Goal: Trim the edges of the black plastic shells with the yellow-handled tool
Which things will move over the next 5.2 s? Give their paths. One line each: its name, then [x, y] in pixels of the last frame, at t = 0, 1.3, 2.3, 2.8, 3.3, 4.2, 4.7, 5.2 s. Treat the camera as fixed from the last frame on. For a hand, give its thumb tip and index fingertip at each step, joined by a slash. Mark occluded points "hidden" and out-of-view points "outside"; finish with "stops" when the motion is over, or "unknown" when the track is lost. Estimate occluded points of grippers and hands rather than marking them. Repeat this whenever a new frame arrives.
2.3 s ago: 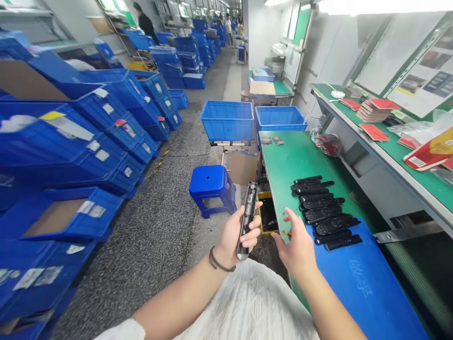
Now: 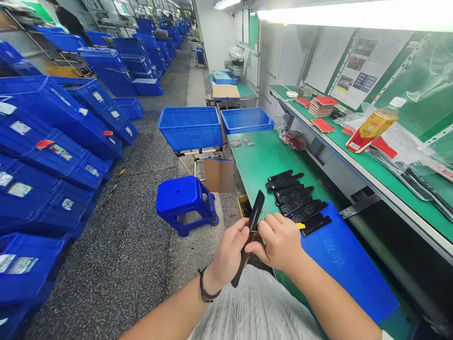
black plastic shell: [249, 237] [238, 222] [246, 227] [239, 249] [237, 250] [238, 257] [240, 260] [248, 248]
yellow-handled trimming tool: [290, 227] [275, 246] [270, 254] [271, 245] [281, 240] [265, 249] [282, 248] [278, 240]
left hand: [249, 226]/[256, 230] [239, 205]/[243, 218] [239, 217]/[232, 206] [233, 235]/[238, 248] [240, 244]/[239, 256] [236, 240]/[238, 260] [238, 246]/[240, 260] [242, 240]/[245, 261]
right hand: [245, 248]/[263, 238] [227, 277]/[249, 265] [252, 250]/[257, 256] [260, 253]/[258, 243] [233, 288]/[253, 263] [265, 247]/[254, 251] [235, 286]/[254, 277] [253, 264]/[268, 249]

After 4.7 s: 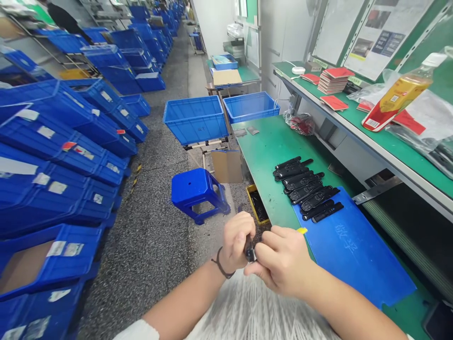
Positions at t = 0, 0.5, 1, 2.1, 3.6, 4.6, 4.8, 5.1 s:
black plastic shell: [248, 247] [256, 235] [260, 235] hidden [235, 218] [260, 218] [254, 243] [246, 246]
yellow-handled trimming tool: [292, 235] [287, 228] [310, 219] [296, 236] [289, 234] [285, 246] [277, 258] [277, 262]
left hand: [245, 234]/[249, 247] [249, 228]/[255, 248] [258, 232]/[261, 249] unknown
right hand: [244, 272]/[264, 263] [261, 251]/[277, 237] [256, 245]/[279, 238] [250, 261]/[266, 250] [275, 232]/[274, 226] [268, 240]/[267, 242] [261, 262]/[263, 249] [271, 269]/[268, 265]

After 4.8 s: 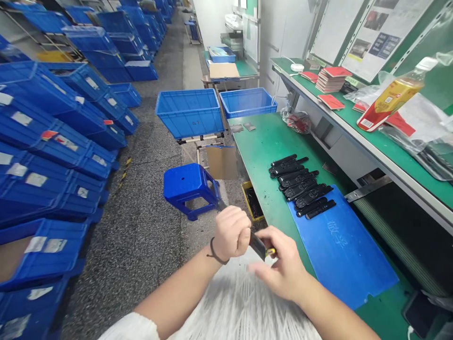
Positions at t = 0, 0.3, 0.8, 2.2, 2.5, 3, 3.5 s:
black plastic shell: [249, 237] [241, 240] [244, 238] [253, 231] [256, 230] [261, 229] [269, 231]
yellow-handled trimming tool: [272, 251] [272, 255] [295, 237] [312, 225] [309, 220] [285, 228] [294, 240]
left hand: [252, 231]/[247, 234] [243, 231]/[237, 239] [239, 225]/[240, 235] [250, 213]/[242, 234] [258, 213]/[247, 234] [257, 213]/[252, 232] [270, 213]/[264, 232]
right hand: [256, 256]/[259, 243] [266, 261]/[263, 258] [253, 267]/[270, 258] [257, 244]/[278, 238] [262, 238]/[281, 241] [268, 232]/[276, 228] [280, 242]/[283, 226]

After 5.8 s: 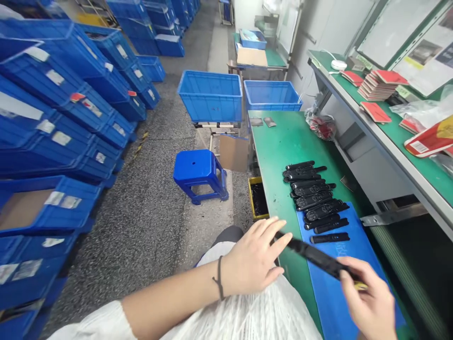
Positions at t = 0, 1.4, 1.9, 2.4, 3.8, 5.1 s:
black plastic shell: hidden [206, 237] [230, 235] [217, 232] [251, 245] [250, 249]
yellow-handled trimming tool: hidden [258, 230] [243, 249] [254, 265] [311, 232] [293, 254]
left hand: [276, 267]/[289, 238] [201, 223]/[216, 216] [226, 229]/[233, 223] [212, 219]/[219, 218] [248, 249]/[247, 257] [253, 220]/[253, 238]

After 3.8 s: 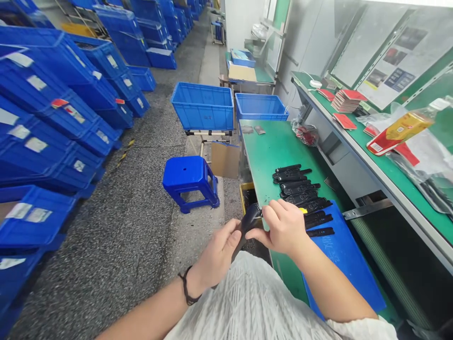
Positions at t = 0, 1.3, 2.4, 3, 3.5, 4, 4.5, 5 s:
black plastic shell: [245, 228] [244, 231] [225, 211] [244, 216] [236, 233] [243, 241] [252, 238] [248, 242]
yellow-handled trimming tool: [294, 211] [281, 234] [264, 227] [262, 242] [267, 249] [287, 236] [285, 233] [283, 220]
left hand: [242, 229]/[241, 240] [246, 206]/[246, 224] [217, 195]/[225, 203] [235, 201]/[232, 197] [244, 234]/[240, 244] [246, 232]/[242, 244] [254, 228]/[253, 242] [253, 223]/[247, 241]
right hand: [246, 233]/[267, 223] [240, 255]/[253, 245] [260, 229]/[250, 218] [248, 242]/[252, 246] [246, 278]/[259, 256] [243, 269]/[261, 256] [263, 236]/[268, 242] [266, 237]/[270, 225]

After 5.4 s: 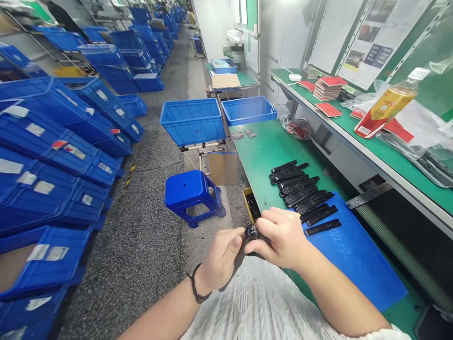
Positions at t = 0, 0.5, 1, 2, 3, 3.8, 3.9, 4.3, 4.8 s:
black plastic shell: [241, 250] [240, 252] [243, 245] [242, 245] [233, 232] [233, 229] [232, 231] [228, 230] [263, 238]
yellow-handled trimming tool: [276, 226] [285, 227] [281, 233] [280, 236] [277, 251] [255, 263] [267, 248] [275, 238] [276, 252]
left hand: [241, 238]/[242, 256] [241, 221]/[246, 242] [237, 210]/[244, 230] [236, 204]/[242, 226] [223, 192]/[234, 208] [221, 194]/[231, 207] [220, 194]/[229, 207] [216, 196]/[226, 208] [258, 214]/[259, 220]
right hand: [244, 252]/[266, 239] [241, 255]/[258, 243] [241, 256]/[256, 249] [238, 268]/[255, 251] [231, 289]/[251, 271] [243, 260]/[249, 264] [253, 248]/[256, 260] [259, 235]/[262, 236] [265, 254]/[269, 256]

